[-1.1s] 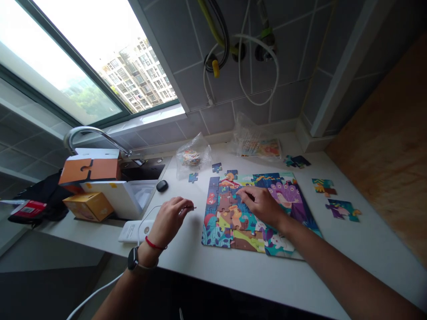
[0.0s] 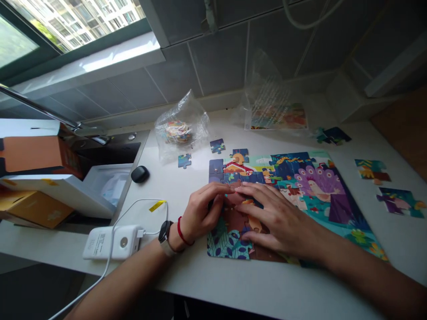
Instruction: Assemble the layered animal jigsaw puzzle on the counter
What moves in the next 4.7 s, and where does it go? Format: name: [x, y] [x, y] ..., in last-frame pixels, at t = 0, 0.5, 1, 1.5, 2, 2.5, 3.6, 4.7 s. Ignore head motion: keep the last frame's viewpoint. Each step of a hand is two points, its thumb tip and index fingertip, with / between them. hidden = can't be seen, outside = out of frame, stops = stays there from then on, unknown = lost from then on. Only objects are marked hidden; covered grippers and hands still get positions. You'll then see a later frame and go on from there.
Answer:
brown jigsaw piece: [229, 189] [232, 192] [232, 189] [232, 191] [237, 190] [237, 192] [237, 185] [237, 185]
left hand: [221, 195]/[235, 194] [222, 192]/[234, 194] [223, 190]/[234, 191] [223, 192]/[234, 193] [243, 242]/[247, 191] [230, 202]/[242, 191] [219, 183]/[217, 169] [223, 182]/[220, 165]
right hand: [243, 234]/[231, 209] [243, 231]/[239, 209] [246, 231]/[235, 216] [247, 224]/[236, 214] [254, 206]/[242, 202] [258, 206]/[242, 204] [255, 201]/[248, 178] [266, 176]/[261, 173]

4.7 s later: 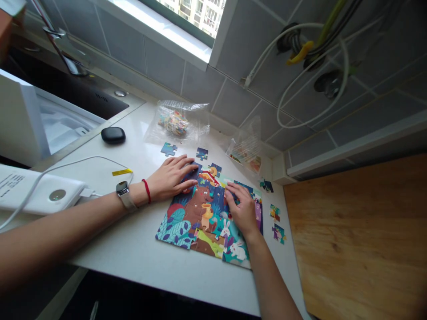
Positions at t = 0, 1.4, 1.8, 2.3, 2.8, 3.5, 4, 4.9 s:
dark blue corner jigsaw piece: [269, 186] [272, 188] [268, 190] [270, 192] [274, 187] [260, 193] [257, 192] [256, 194]
right hand: [228, 192]/[224, 188] [273, 198]/[271, 188] [272, 200]/[267, 188] [272, 200]/[271, 193] [270, 192]/[268, 191] [258, 198]/[252, 190] stops

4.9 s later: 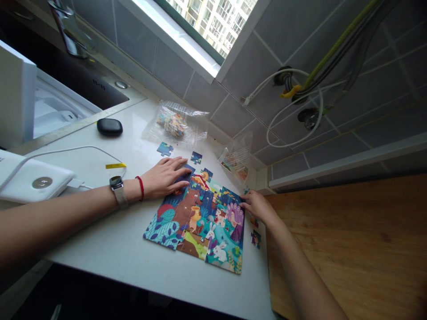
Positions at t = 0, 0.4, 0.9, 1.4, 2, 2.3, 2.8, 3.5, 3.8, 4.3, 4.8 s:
green, yellow and brown jigsaw piece: [254, 220] [254, 220] [254, 220] [254, 220] [254, 220] [254, 220] [254, 220] [258, 219] [226, 222] [198, 259] [200, 257]
left hand: [189, 183]/[190, 172] [189, 183]/[190, 172] [187, 183]/[190, 173] [187, 180]/[186, 172] [163, 218]/[166, 202] [167, 242]/[174, 213] [168, 241]/[176, 214] [166, 235]/[176, 211] [166, 229]/[172, 207] [184, 263]/[190, 252] [187, 258]/[203, 254]
right hand: [241, 204]/[237, 199] [241, 205]/[237, 199] [238, 221]/[232, 212] [247, 226]/[239, 216] [254, 237]/[249, 227] [257, 239]/[252, 227] [252, 225]/[251, 218] [250, 212]/[253, 210] [224, 224]/[222, 223] [247, 246]/[241, 243] [245, 244]/[238, 243]

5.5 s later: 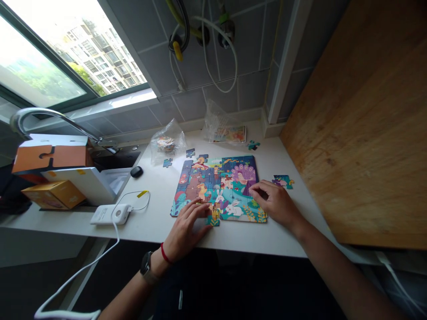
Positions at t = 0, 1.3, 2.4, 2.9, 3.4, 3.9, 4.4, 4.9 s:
green, yellow and brown jigsaw piece: [213, 216] [204, 212] [201, 209] [201, 208] [215, 194] [227, 180] stops
left hand: [208, 223]/[210, 206] [201, 218]/[199, 205] [196, 216]/[201, 212] [197, 217]/[200, 213] [216, 196]/[217, 190] [224, 188]/[227, 187] [225, 188]/[229, 186] [225, 187]/[227, 183]

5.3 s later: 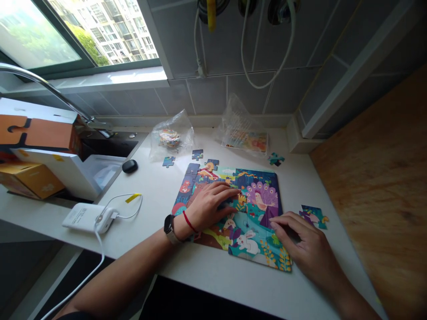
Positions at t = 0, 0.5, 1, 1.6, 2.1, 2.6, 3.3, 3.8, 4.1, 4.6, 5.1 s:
green, yellow and brown jigsaw piece: [240, 202] [240, 202] [240, 202] [240, 202] [240, 202] [228, 200] [230, 203] [231, 201] [231, 201] [232, 200] [226, 201]
blue jigsaw piece with orange animal: [211, 165] [211, 165] [211, 165] [213, 165] [211, 167] [210, 170] [215, 173] stops
left hand: [238, 211]/[241, 192] [213, 188]/[215, 168] [210, 182]/[211, 166] [210, 168]/[215, 156] [208, 170]/[210, 156] [208, 172]/[213, 164] [208, 176]/[217, 180] [205, 178]/[217, 178] [207, 175]/[217, 177] [203, 169]/[214, 165] [199, 157]/[206, 156]
right hand: [274, 224]/[271, 227] [274, 224]/[271, 227] [274, 224]/[272, 227] [274, 224]/[271, 227] [262, 218]/[258, 215] [220, 208]/[212, 199] [219, 211]/[214, 195] [222, 209]/[217, 194] [224, 208]/[219, 194] [224, 207]/[221, 195] [224, 204]/[222, 200]

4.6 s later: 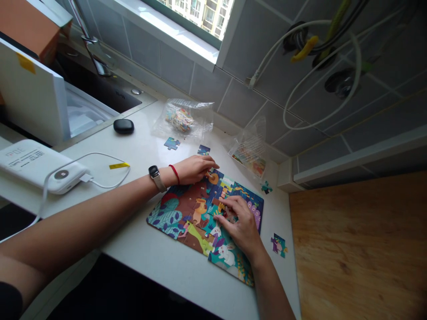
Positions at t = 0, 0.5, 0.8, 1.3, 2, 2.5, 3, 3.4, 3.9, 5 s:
green, yellow and brown jigsaw piece: [224, 210] [220, 208] [198, 232] [190, 236] stops
left hand: [208, 169]/[219, 170] [210, 156]/[215, 158] [214, 163]/[215, 164] [214, 165]/[215, 166] [214, 165]/[215, 166] [214, 165]/[215, 166] [215, 166]/[215, 167] [214, 166]/[214, 168] stops
right hand: [217, 213]/[219, 201] [219, 212]/[220, 208] [204, 228]/[202, 224] [190, 248]/[187, 229] [193, 242]/[189, 230] [188, 247]/[188, 232] [185, 244]/[187, 227] [185, 243]/[187, 225] [206, 225]/[204, 218] [280, 255]/[275, 236]

